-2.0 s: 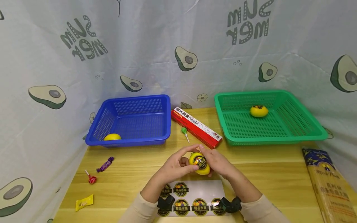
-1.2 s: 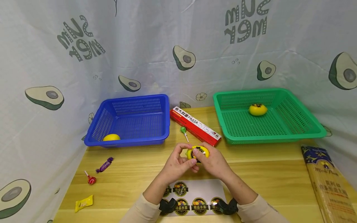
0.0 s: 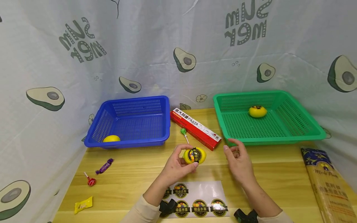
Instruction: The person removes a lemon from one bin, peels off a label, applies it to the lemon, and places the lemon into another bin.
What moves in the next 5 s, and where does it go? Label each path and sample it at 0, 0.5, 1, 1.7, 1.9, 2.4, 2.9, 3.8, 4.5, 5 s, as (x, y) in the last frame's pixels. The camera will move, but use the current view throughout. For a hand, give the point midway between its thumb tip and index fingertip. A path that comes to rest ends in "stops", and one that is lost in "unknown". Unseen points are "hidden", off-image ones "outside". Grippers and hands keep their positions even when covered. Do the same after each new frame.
yellow lemon: (195, 155) (196, 155) (229, 129) (237, 132) (242, 134) stops
yellow lemon: (112, 140) (112, 140) (112, 140) (112, 140) (112, 140) (112, 140) (112, 140) (112, 138) (117, 121) (148, 160)
left hand: (202, 157) (203, 155) (237, 130) (248, 128) (237, 134) (178, 140) (122, 132) (121, 137) (128, 122) (160, 161)
right hand: (233, 143) (270, 135) (269, 136) (269, 136) (269, 136) (212, 136) (167, 130) (166, 131) (166, 132) (171, 124)

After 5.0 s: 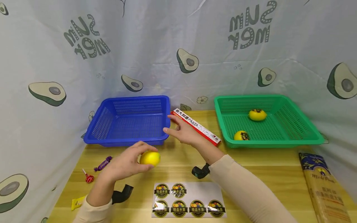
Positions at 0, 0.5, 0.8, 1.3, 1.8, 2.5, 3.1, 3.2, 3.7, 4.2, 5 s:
yellow lemon: (150, 159) (185, 163) (190, 160) (191, 165) stops
round black and gold sticker: (178, 191) (178, 191) (178, 191) (178, 191) (178, 191) (180, 188) (180, 190) (180, 190) (183, 182) (183, 167) (193, 157)
left hand: (161, 160) (195, 164) (201, 160) (199, 162) (195, 161) (180, 192) (181, 191) (182, 191) (183, 189) (186, 170) (194, 157)
right hand: (172, 124) (198, 179) (195, 198) (189, 198) (187, 196) (188, 190) (188, 189) (189, 188) (193, 180) (194, 170) (203, 156)

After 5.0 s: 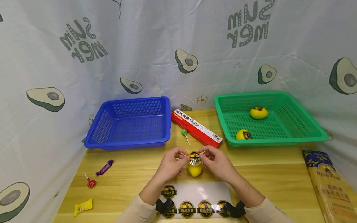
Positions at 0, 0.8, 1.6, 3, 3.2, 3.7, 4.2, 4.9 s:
yellow lemon: (195, 166) (195, 166) (195, 166) (198, 160) (200, 162) (201, 164) (201, 164) (195, 168)
round black and gold sticker: (195, 159) (195, 160) (195, 161) (198, 161) (200, 162) (201, 167) (201, 167) (195, 171)
left hand: (196, 159) (197, 159) (197, 160) (203, 157) (205, 159) (206, 162) (206, 161) (211, 162)
right hand: (205, 156) (206, 157) (206, 158) (204, 156) (202, 160) (203, 162) (205, 160) (204, 164)

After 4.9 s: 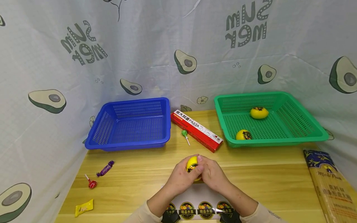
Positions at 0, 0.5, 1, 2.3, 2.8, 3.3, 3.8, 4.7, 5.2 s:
yellow lemon: (195, 168) (195, 168) (196, 168) (198, 160) (200, 162) (200, 163) (198, 163) (195, 160) (194, 158)
round black and gold sticker: (195, 171) (196, 172) (196, 170) (199, 161) (200, 162) (199, 164) (200, 164) (193, 160) (193, 158)
left hand: (210, 163) (207, 160) (201, 156) (203, 159) (209, 166) (208, 165) (210, 165) (204, 161) (204, 159)
right hand: (203, 164) (203, 162) (203, 162) (207, 154) (203, 161) (207, 157) (213, 159) (233, 154) (282, 140)

